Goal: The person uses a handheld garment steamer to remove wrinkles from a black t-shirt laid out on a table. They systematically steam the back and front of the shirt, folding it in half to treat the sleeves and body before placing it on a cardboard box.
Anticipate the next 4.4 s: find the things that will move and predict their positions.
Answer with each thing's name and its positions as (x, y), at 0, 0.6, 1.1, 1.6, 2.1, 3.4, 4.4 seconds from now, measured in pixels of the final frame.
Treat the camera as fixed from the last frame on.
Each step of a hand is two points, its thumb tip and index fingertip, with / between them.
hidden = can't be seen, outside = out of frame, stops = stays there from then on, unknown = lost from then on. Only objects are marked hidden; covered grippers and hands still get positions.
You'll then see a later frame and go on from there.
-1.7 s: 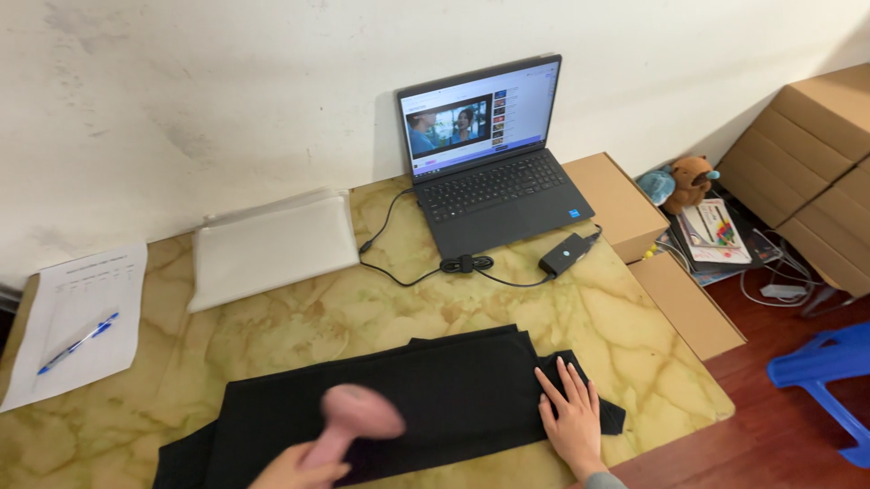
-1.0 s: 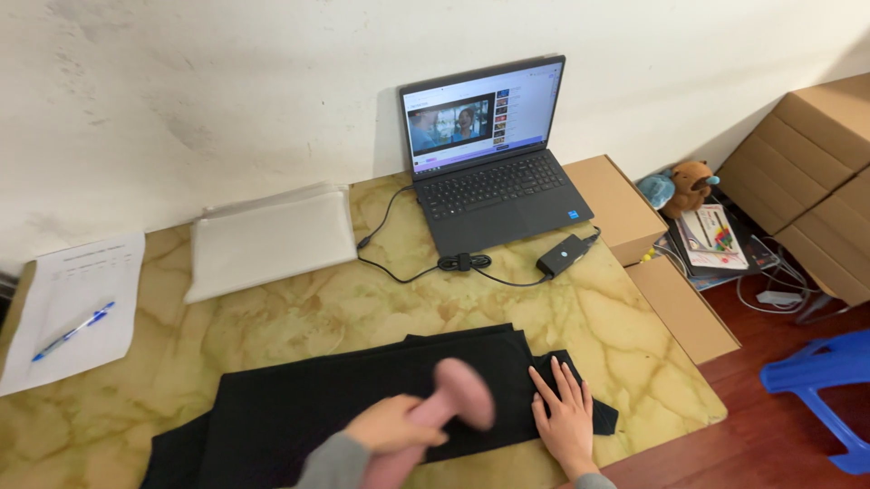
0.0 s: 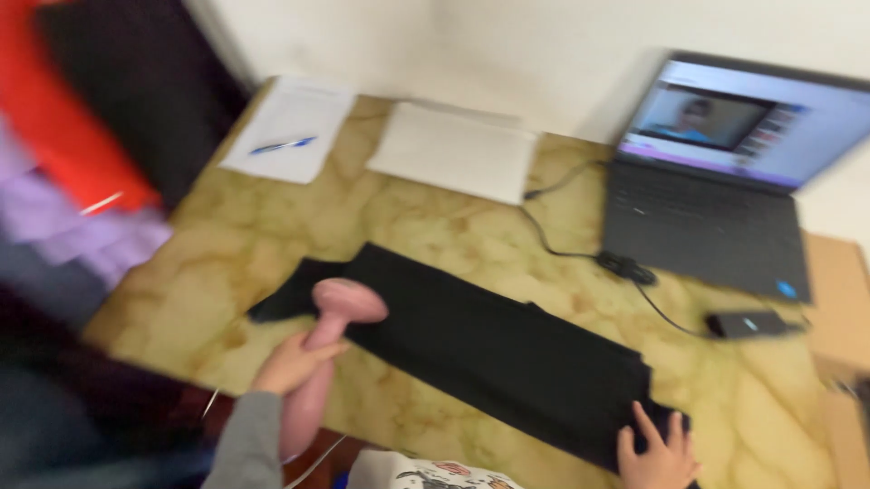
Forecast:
pink handheld garment steamer: (319, 353) (352, 355) (476, 334) (562, 381) (482, 372) (601, 472) (425, 371)
left hand: (346, 348)/(332, 344) (334, 337)/(370, 336) (391, 330)/(385, 303) (388, 327)/(381, 302) (338, 333)/(340, 307) (330, 323)/(324, 293) (311, 347)/(304, 318)
right hand: (626, 429)/(643, 402) (334, 353)/(343, 340) (438, 325)/(463, 317) (528, 385)/(542, 352) (445, 381)/(453, 314) (562, 475)/(560, 390) (384, 385)/(396, 316)

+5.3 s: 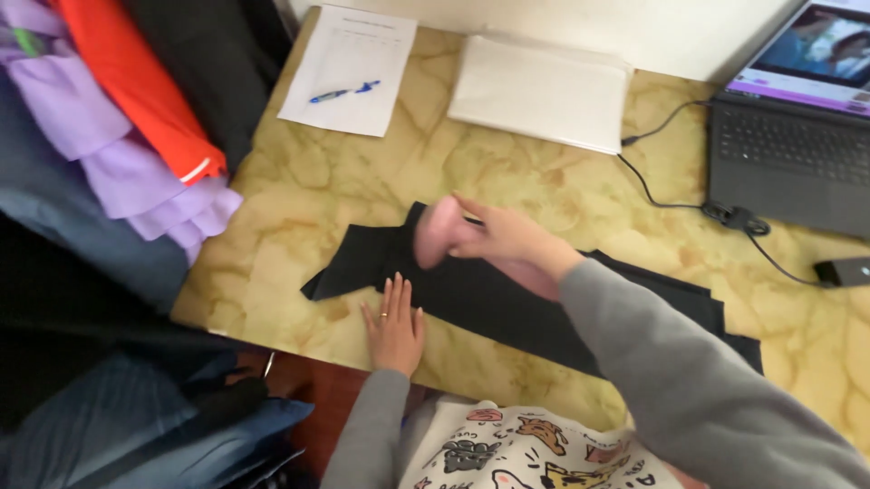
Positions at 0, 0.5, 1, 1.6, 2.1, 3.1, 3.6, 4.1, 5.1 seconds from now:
pink handheld garment steamer: (489, 247) (614, 274) (782, 345) (687, 349) (838, 434) outside outside outside hidden
black Supreme t-shirt: (523, 296) (523, 296) (523, 296) (523, 296) (523, 296) (523, 296) (542, 295) (508, 318) (461, 349)
left hand: (419, 310)/(408, 282) (419, 312)/(407, 283) (414, 313)/(405, 286) (493, 299)/(495, 266) (502, 310)/(500, 274) (654, 370)/(674, 346) (565, 353)/(558, 341) outside (492, 478)/(488, 472)
right hand: (453, 255)/(456, 195) (570, 287)/(576, 228) (742, 345)/(739, 285) (652, 349)/(636, 282) (815, 418)/(840, 373) outside (678, 364)/(701, 317) (672, 361)/(674, 316) (564, 354)/(542, 329)

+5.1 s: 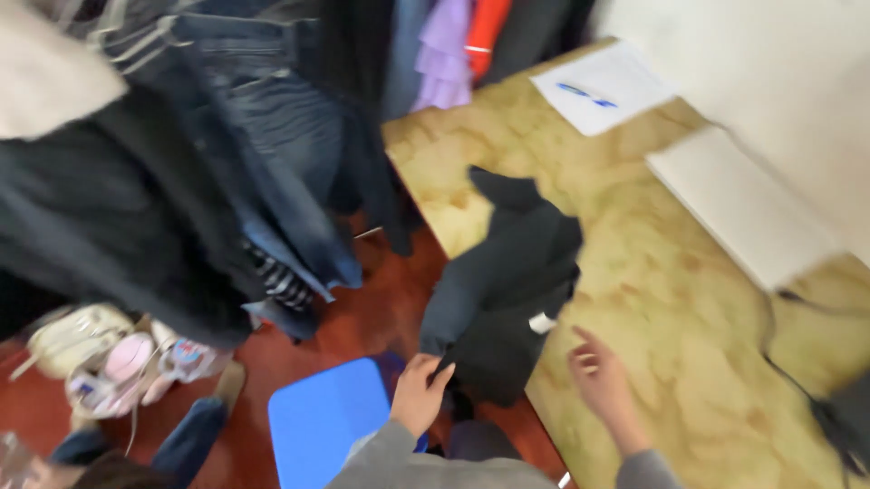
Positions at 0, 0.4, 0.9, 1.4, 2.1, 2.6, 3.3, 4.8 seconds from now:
black Supreme t-shirt: (503, 292) (489, 279) (442, 334) outside outside outside outside (638, 302)
left hand: (450, 367)/(449, 367) (413, 382)/(418, 386) (360, 468)/(367, 474) outside outside unknown
right hand: (572, 357)/(573, 328) (404, 347)/(418, 409) (372, 430)/(410, 425) outside outside outside outside outside

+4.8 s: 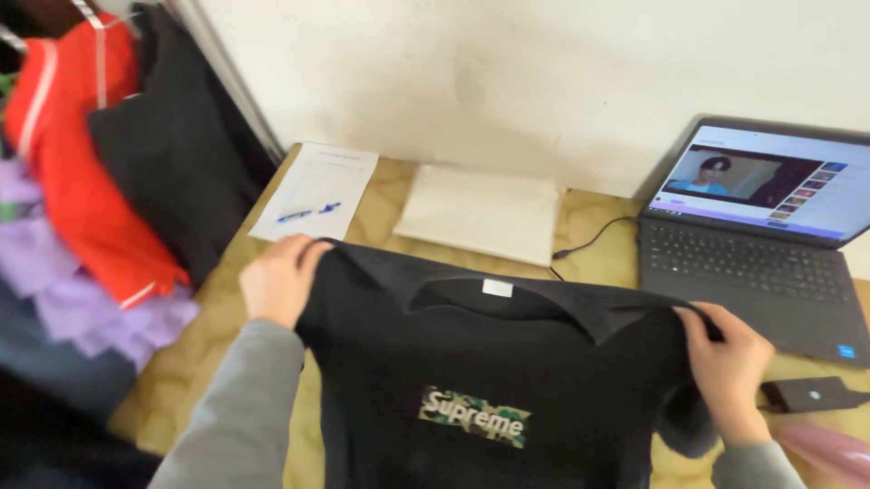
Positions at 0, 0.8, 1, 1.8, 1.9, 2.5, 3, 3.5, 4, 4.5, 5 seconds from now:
black Supreme t-shirt: (483, 387) (466, 374) (473, 394) (478, 396) (475, 399) (465, 409) (458, 421) (448, 411) (451, 409) (443, 404) (441, 393)
left hand: (324, 243)/(313, 243) (353, 279)/(343, 273) (328, 399)/(320, 412) (328, 460)/(321, 466) (316, 457)/(312, 464) (270, 459)/(264, 463) (319, 340)/(319, 369) (271, 333)/(290, 329) (287, 328)/(290, 341) (382, 359)/(381, 341) (382, 345)/(385, 312)
right hand: (687, 308)/(689, 307) (576, 331)/(597, 307) (598, 426)/(630, 413) outside outside outside (491, 441)/(519, 411) (489, 431)/(515, 402) (487, 429)/(513, 400) (488, 429)/(515, 400) (380, 364)/(388, 326)

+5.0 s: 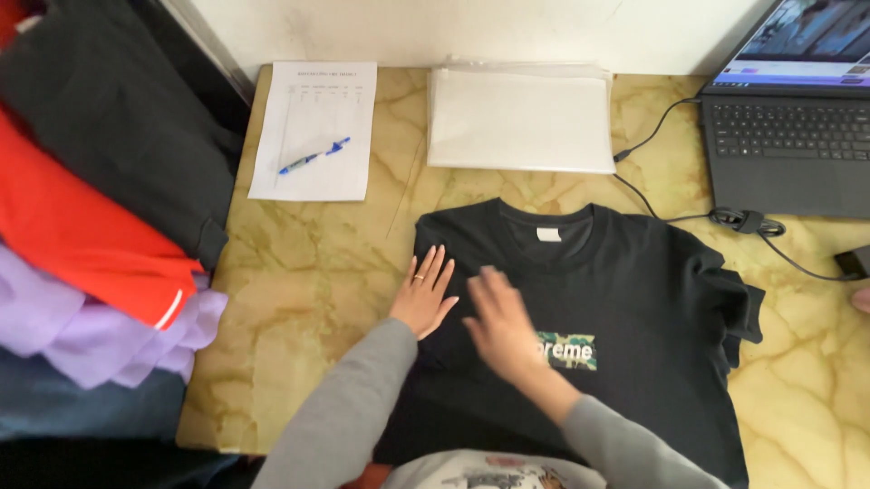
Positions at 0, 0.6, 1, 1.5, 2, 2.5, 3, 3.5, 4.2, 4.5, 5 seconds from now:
left hand: (457, 297)/(452, 261) (431, 223)/(420, 190) (468, 311)/(441, 274) (374, 300)/(370, 276) outside outside unknown
right hand: (468, 319)/(472, 279) (504, 274)/(514, 242) (555, 326)/(571, 288) (614, 252)/(604, 234) outside outside unknown

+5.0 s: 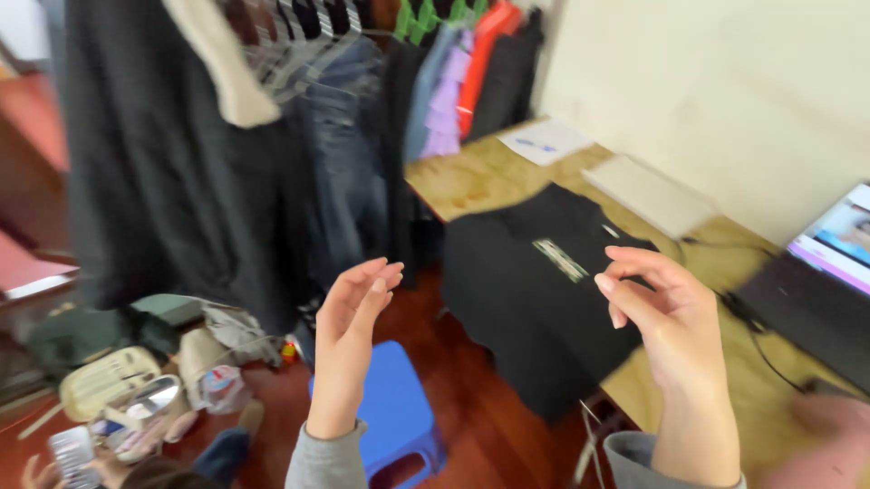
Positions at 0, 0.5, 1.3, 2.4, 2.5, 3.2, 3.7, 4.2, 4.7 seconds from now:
pink handheld garment steamer: (822, 448) (822, 448) outside (561, 233) (556, 229) (548, 233) (565, 225) (572, 215) (595, 239)
left hand: (378, 281)/(388, 265) (570, 283)/(577, 277) (641, 247)/(644, 254) (510, 211)/(522, 198) (513, 212)/(530, 200) (524, 220)/(536, 217) (521, 199)/(531, 185) (516, 212)/(529, 198) (530, 206)/(541, 203)
right hand: (605, 282)/(610, 255) (795, 382)/(800, 362) (802, 449)/(828, 475) (547, 188)/(562, 190) (535, 183)/(553, 188) (527, 196)/(539, 196) (546, 184)/(558, 185) (550, 174)/(561, 177) (570, 196)/(582, 200)

